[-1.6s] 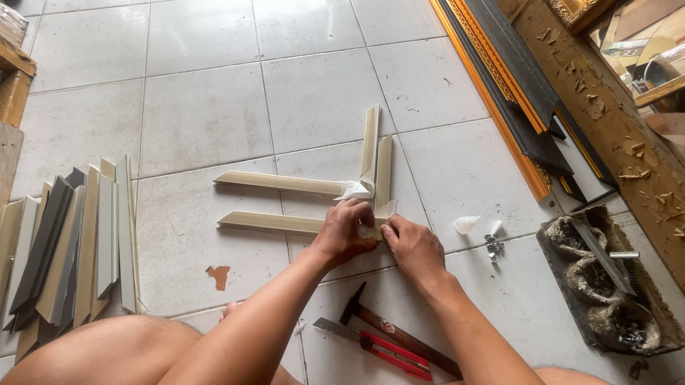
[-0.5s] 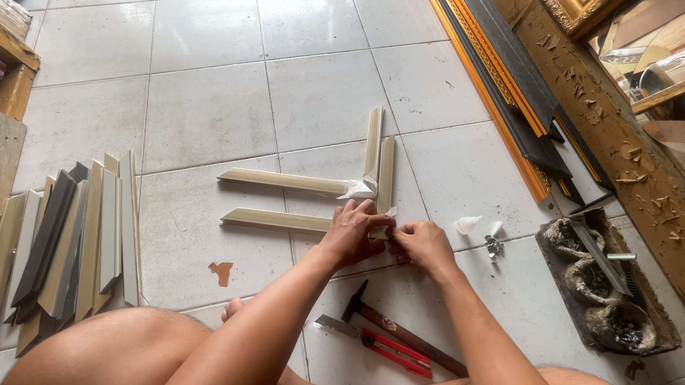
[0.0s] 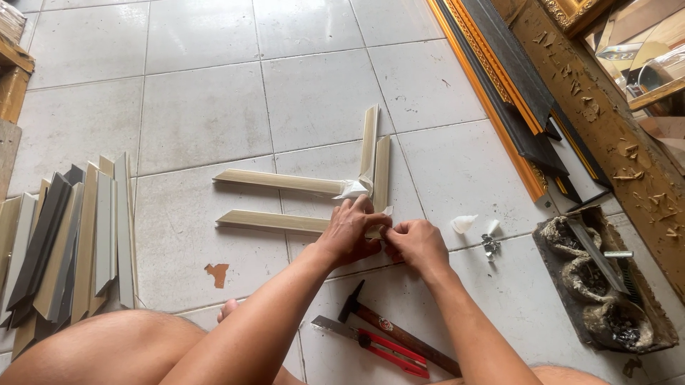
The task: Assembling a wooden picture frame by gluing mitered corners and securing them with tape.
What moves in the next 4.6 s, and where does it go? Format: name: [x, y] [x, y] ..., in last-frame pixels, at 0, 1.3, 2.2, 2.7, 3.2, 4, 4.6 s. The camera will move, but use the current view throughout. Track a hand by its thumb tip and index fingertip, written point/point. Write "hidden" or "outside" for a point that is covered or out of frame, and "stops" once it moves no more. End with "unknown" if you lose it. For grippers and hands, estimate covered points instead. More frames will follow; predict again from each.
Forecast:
small white glue bottle: [462, 224] [462, 224] [462, 224] [462, 224] [462, 224] [462, 224] [406, 252]
right hand: [385, 227]/[387, 243] [387, 232]/[386, 243] [386, 234]/[386, 245] [384, 232]/[385, 248] [390, 235]/[386, 245] [461, 239]/[496, 222] [400, 262]/[410, 255]

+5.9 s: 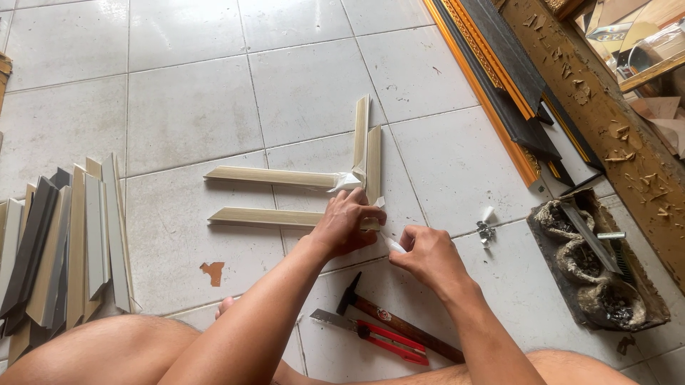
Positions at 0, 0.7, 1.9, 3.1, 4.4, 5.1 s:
beige L-shaped frame half: [309, 219] [308, 218] [309, 219] [307, 215] [299, 187] [325, 219]
small white glue bottle: [394, 246] [394, 245] [452, 211] stops
red utility knife: [371, 333] [371, 333] [371, 333] [371, 333] [367, 287] [425, 248]
left hand: [371, 233]/[380, 226] [371, 233]/[380, 225] [373, 234]/[379, 225] [373, 225]/[375, 225] [361, 219]/[356, 193] [340, 224]/[347, 202]
right hand: [386, 254]/[403, 255] [389, 252]/[404, 254] [377, 238]/[387, 232] [408, 202]/[400, 200] [383, 288]/[380, 285] [418, 221]/[410, 234]

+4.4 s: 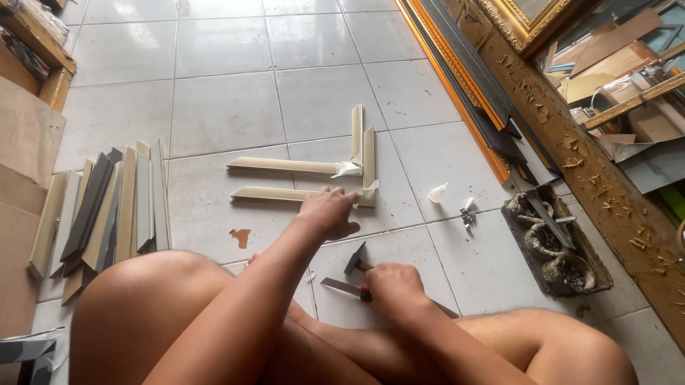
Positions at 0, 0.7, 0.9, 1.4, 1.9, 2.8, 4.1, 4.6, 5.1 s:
beige L-shaped frame half: [303, 197] [326, 229] [330, 243] [332, 247] [333, 246] [332, 247] [331, 228] [330, 246] [335, 181]
red utility knife: [364, 293] [419, 256] [417, 261] [412, 263] [406, 256] [405, 258] [393, 300] stops
left hand: [360, 228]/[355, 204] [340, 233]/[346, 214] [355, 248]/[356, 222] [369, 242]/[383, 216] [373, 239]/[385, 216] [372, 240]/[384, 216] [356, 233]/[369, 203] [360, 247]/[342, 257] [364, 216]/[346, 195]
right hand: [379, 295]/[376, 293] [412, 231]/[405, 243] [411, 247]/[406, 243] [405, 264]/[413, 261] [397, 261]/[412, 255] [400, 261]/[410, 255] [407, 221]/[392, 225] [375, 235]/[382, 240] [402, 211]/[389, 219]

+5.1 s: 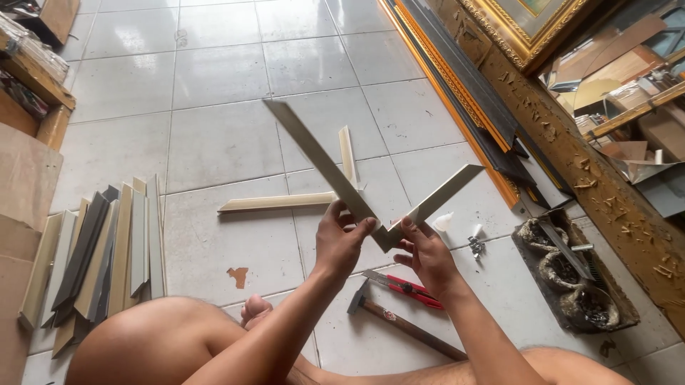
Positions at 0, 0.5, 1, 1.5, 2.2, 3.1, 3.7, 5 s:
beige L-shaped frame half: [345, 188] [352, 180] [345, 176] [352, 171] [346, 173] [351, 174] [365, 176] [364, 178]
small white glue bottle: [442, 222] [442, 222] [442, 222] [442, 222] [442, 222] [429, 222] [405, 240] [403, 237]
left hand: [373, 219]/[355, 201] [367, 217]/[346, 180] [370, 211]/[345, 175] [367, 228]/[343, 170] [368, 239]/[369, 213] [362, 244]/[368, 215] [368, 245]/[376, 220] [363, 244]/[376, 219]
right hand: [408, 215]/[395, 223] [387, 233]/[385, 230] [387, 236]/[388, 234] [389, 238]/[390, 233] [377, 248]/[376, 226] [426, 209]/[420, 215] [398, 249]/[394, 239] [394, 245]/[393, 230]

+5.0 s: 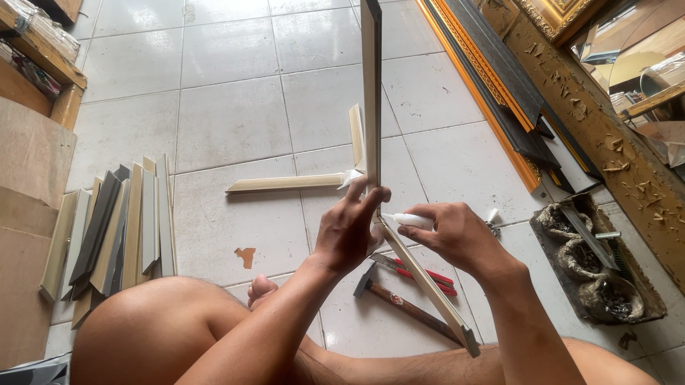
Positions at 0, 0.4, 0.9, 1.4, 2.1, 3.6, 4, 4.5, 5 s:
beige L-shaped frame half: [372, 158] [372, 159] [373, 159] [374, 159] [366, 159] [374, 162] [366, 161] [336, 167] [359, 176]
small white glue bottle: [412, 221] [411, 223] [410, 223] [411, 222] [417, 215] [419, 212] [428, 226] [426, 227] hidden
left hand: [370, 228]/[383, 202] [371, 228]/[383, 202] [369, 228]/[383, 202] [369, 229]/[384, 203] [371, 226]/[381, 197] [371, 227]/[384, 201] [371, 227]/[381, 199] [375, 221]/[360, 183] [387, 185]/[340, 165]
right hand: [401, 229]/[401, 214] [401, 231]/[400, 216] [399, 229]/[401, 216] [400, 230]/[402, 217] [409, 222]/[406, 209] [408, 218]/[409, 209] [423, 232]/[421, 219] [401, 240]/[414, 200] [441, 183]/[445, 201]

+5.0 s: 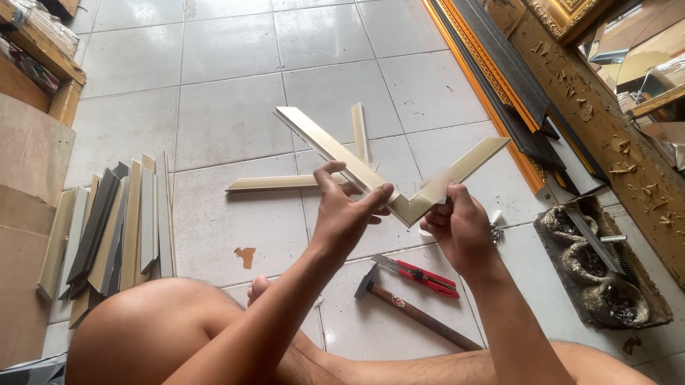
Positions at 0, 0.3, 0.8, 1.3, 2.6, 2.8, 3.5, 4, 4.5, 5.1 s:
left hand: [391, 187]/[343, 165] [382, 183]/[353, 176] [383, 183]/[355, 173] [383, 182]/[355, 175] [383, 183]/[356, 179] [384, 184]/[357, 179] [382, 185]/[355, 178] [382, 184]/[352, 171] [371, 181]/[341, 170] [371, 182]/[341, 169]
right hand: [446, 184]/[450, 204] [437, 179]/[410, 184] [428, 181]/[416, 187] [427, 180]/[418, 186] [425, 179]/[418, 185] [426, 179]/[418, 184] [424, 178]/[417, 184] [408, 178]/[416, 180] [523, 162]/[506, 168] [392, 189]/[432, 170]

